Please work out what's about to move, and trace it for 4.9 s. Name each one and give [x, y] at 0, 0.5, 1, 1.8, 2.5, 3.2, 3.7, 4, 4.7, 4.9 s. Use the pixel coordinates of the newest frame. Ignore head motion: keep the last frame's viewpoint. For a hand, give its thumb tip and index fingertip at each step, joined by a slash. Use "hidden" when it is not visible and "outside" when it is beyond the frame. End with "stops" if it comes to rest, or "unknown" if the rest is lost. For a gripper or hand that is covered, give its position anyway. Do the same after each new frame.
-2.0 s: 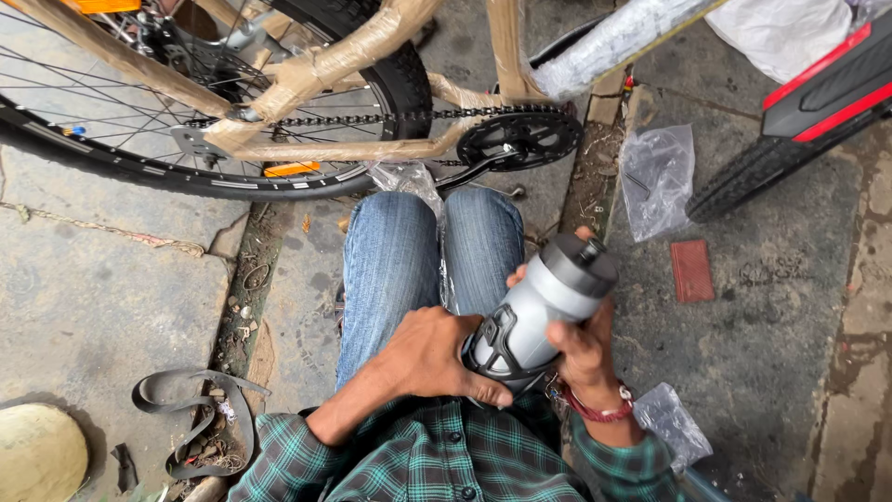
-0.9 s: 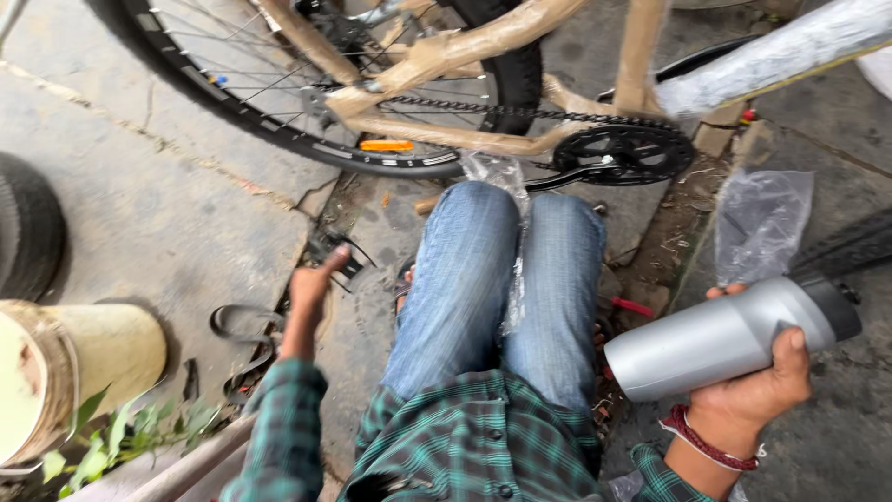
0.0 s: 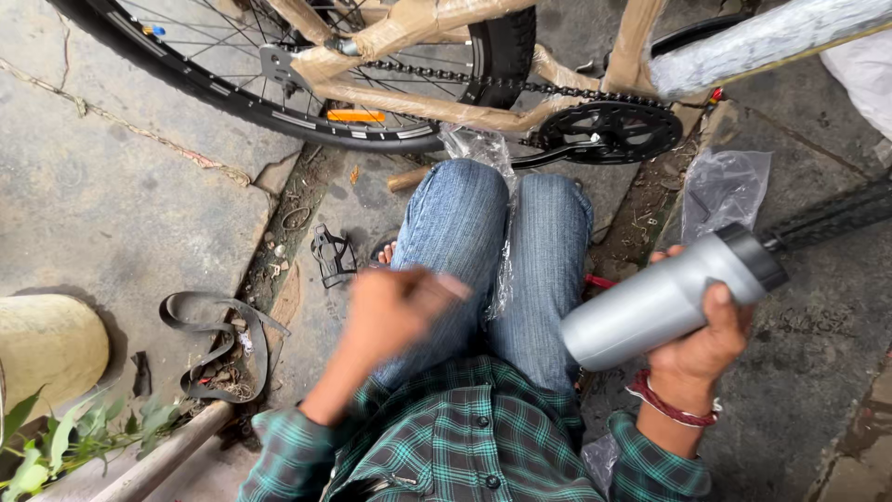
silver water bottle with black cap: [669, 298] [701, 318] [798, 358] [624, 337] [721, 408] outside outside outside [832, 355] [680, 323]
long clear plastic bag: [495, 209] [534, 231] [619, 275] [616, 281] [647, 302] [734, 331] [696, 340] [721, 353] [750, 342] [795, 352]
left hand: [443, 299]/[428, 306] [518, 370]/[519, 352] [528, 406]/[522, 395] [659, 225]/[662, 222] [662, 238]/[681, 238] [717, 261]/[753, 265] [741, 272]/[762, 270] [739, 297]/[740, 301] [748, 287]/[743, 289] [756, 290]/[751, 292]
right hand: [716, 292]/[721, 251] [760, 316]/[754, 270] outside/[835, 309] [669, 333]/[714, 313] [774, 456]/[790, 366] outside outside outside outside [841, 411]/[857, 376]

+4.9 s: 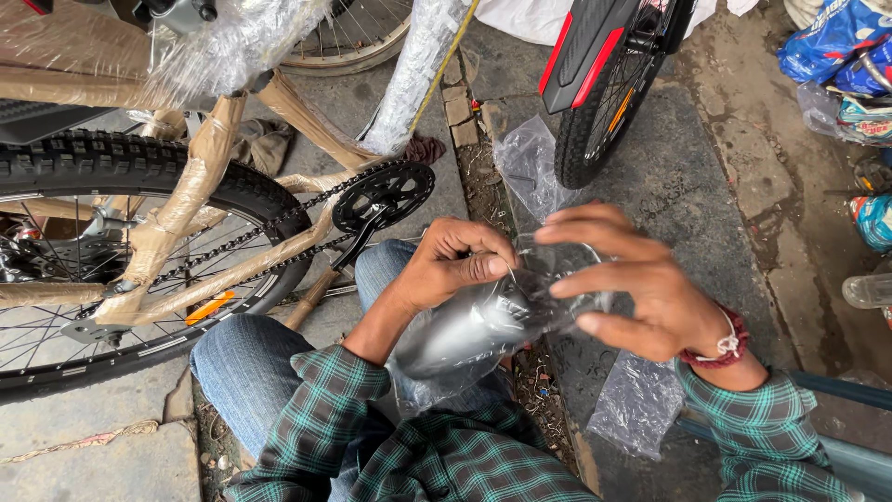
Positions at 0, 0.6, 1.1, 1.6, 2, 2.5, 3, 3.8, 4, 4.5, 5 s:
silver water bottle with black cap: [481, 323] [492, 280] [467, 265] [452, 329] [462, 332] [443, 345] [411, 239] [406, 248] [405, 247] [412, 198] [412, 289]
long clear plastic bag: [488, 321] [495, 240] [457, 208] [433, 280] [461, 312] [450, 328] [409, 220] [403, 230] [402, 229] [413, 186] [416, 288]
left hand: [506, 265]/[513, 265] [442, 113]/[457, 103] [441, 291]/[438, 257] [431, 334]/[434, 277] [463, 376]/[447, 309] [454, 366]/[433, 315] [363, 205]/[380, 213] [344, 232]/[363, 234] [345, 211]/[368, 231] [370, 171]/[371, 175] [401, 311]/[399, 330]
right hand: [587, 322]/[570, 293] [514, 283]/[503, 247] [456, 329]/[482, 234] [465, 388]/[462, 276] [487, 376]/[475, 284] [485, 332]/[473, 291] [494, 220]/[481, 186] [502, 184]/[492, 153] [462, 230]/[447, 167] [473, 153]/[463, 148] [469, 272]/[457, 249]

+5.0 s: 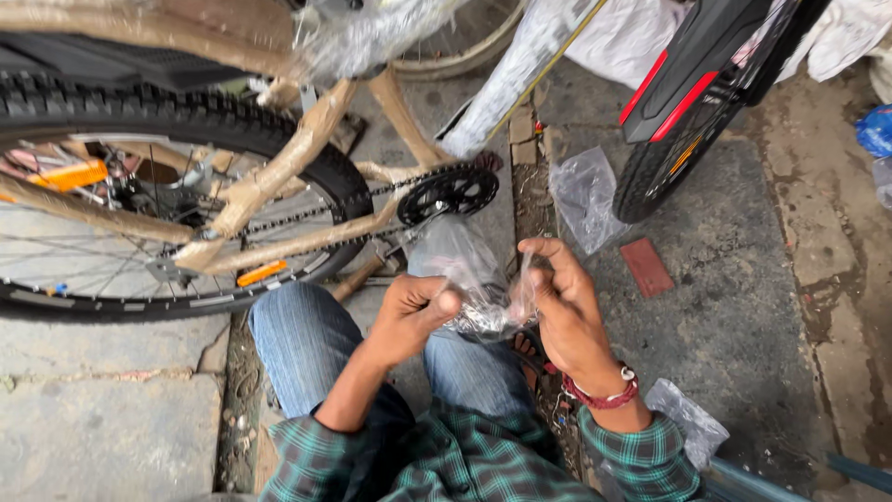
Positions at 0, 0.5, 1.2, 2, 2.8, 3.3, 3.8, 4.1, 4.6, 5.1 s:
silver water bottle with black cap: [467, 279] [467, 280] [470, 280] [471, 279] [454, 278] [443, 279] [468, 272] [477, 276] stops
long clear plastic bag: [471, 279] [466, 276] [466, 277] [469, 276] [454, 273] [443, 275] [466, 271] [473, 275] stops
left hand: [452, 298]/[443, 317] [462, 322]/[451, 328] [428, 320]/[432, 322] [433, 323]/[435, 315] [447, 326]/[423, 320] [431, 322]/[419, 323] [465, 331]/[436, 317] [430, 316]/[434, 318] [403, 313]/[405, 309] [456, 326]/[427, 304]
right hand: [529, 273]/[519, 250] [487, 319]/[487, 305] [498, 323]/[490, 321] [494, 320]/[495, 330] [469, 318]/[487, 336] [459, 315]/[483, 323] [506, 318]/[525, 274] [486, 322]/[523, 264] [489, 321]/[509, 259] [484, 322]/[512, 260]

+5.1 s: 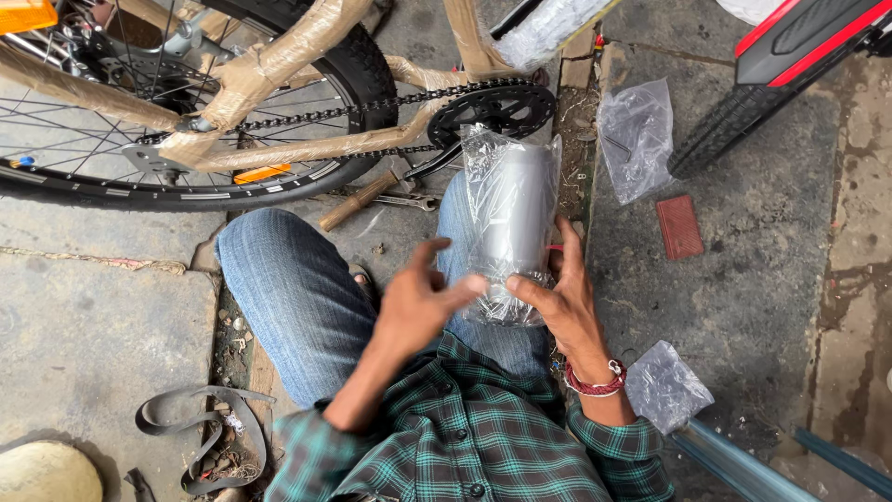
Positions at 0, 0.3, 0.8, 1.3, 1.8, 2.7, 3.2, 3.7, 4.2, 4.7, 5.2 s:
silver water bottle with black cap: [514, 227] [519, 232] [520, 232] [502, 228] [489, 242] [448, 268] [506, 249] [562, 260] [637, 298] [631, 287] [631, 287]
long clear plastic bag: [510, 226] [515, 228] [517, 229] [502, 226] [493, 238] [448, 263] [506, 251] [566, 263] [625, 307] stops
left hand: [481, 280]/[448, 247] [495, 268]/[488, 276] [446, 253]/[451, 246] [493, 277]/[464, 263] [490, 295]/[466, 270] [413, 298]/[454, 297] [333, 287]/[385, 297] [326, 285]/[337, 298] [343, 287]/[351, 305] [355, 255]/[387, 263] [364, 264]/[413, 260]
right hand: [517, 282]/[555, 214] [522, 288]/[549, 216] [519, 288]/[554, 213] [514, 302]/[554, 227] [497, 293]/[505, 241] [498, 308]/[527, 265] [480, 329]/[508, 239] [541, 313]/[576, 230] [611, 299]/[667, 307] [686, 287]/[740, 299] [419, 306]/[402, 287]

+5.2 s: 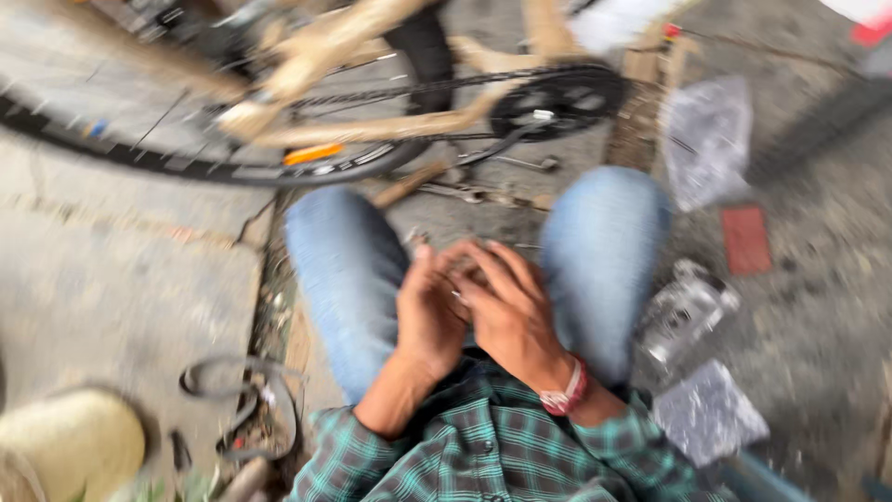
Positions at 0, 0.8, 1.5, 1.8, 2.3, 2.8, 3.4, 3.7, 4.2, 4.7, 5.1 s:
black bottle cage: [309, 299] [309, 299] [335, 269] [302, 266] [358, 257] [503, 198] [481, 180] stops
red hex key case: [744, 240] [744, 240] [744, 240] [779, 230] [735, 229] [726, 233] [789, 229] [832, 190] [538, 203] [514, 222] [505, 232]
left hand: [421, 250]/[470, 249] [291, 309]/[307, 306] [338, 292]/[321, 273] [324, 270]/[305, 254] [380, 293]/[369, 250] [484, 215]/[485, 212] [463, 206]/[453, 201] [439, 200]/[440, 205] [456, 195]/[464, 187] [504, 201]/[513, 194] [495, 195]/[512, 194]
right hand: [475, 296]/[460, 276] [478, 298]/[502, 254] [786, 276]/[796, 269] [783, 246]/[825, 240] [707, 256]/[766, 234] [704, 255]/[766, 233] [761, 267]/[852, 222] [798, 247]/outside [532, 250]/[577, 176] [497, 250]/[529, 209] [558, 219]/[520, 211]

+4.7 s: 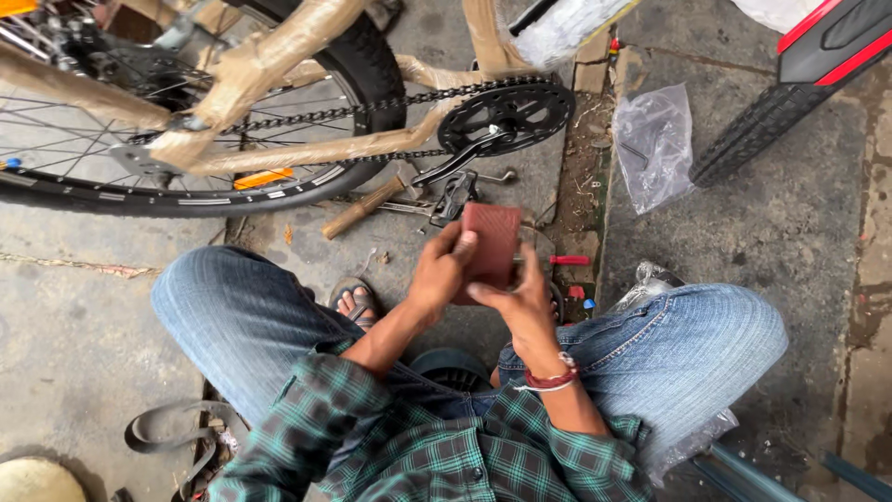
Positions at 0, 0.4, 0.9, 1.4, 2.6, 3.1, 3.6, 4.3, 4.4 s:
red hex key case: [486, 251] [478, 259] [503, 243] [483, 269] [523, 249] [518, 266] [470, 274] [484, 272] [482, 276]
left hand: [474, 230]/[483, 221] [465, 222]/[482, 220] [485, 291]/[485, 206] [505, 276]/[488, 213] [461, 237]/[471, 217] [494, 306]/[530, 269] [538, 279]/[517, 251] [532, 249]/[499, 215] [539, 262]/[506, 224]
right hand: [471, 284]/[501, 236] [532, 246]/[491, 237] [510, 251]/[474, 229] [519, 256]/[473, 241] [575, 238]/[523, 218] [593, 254]/[520, 205] [559, 248]/[493, 205] [530, 210]/[474, 175] [533, 214]/[480, 179]

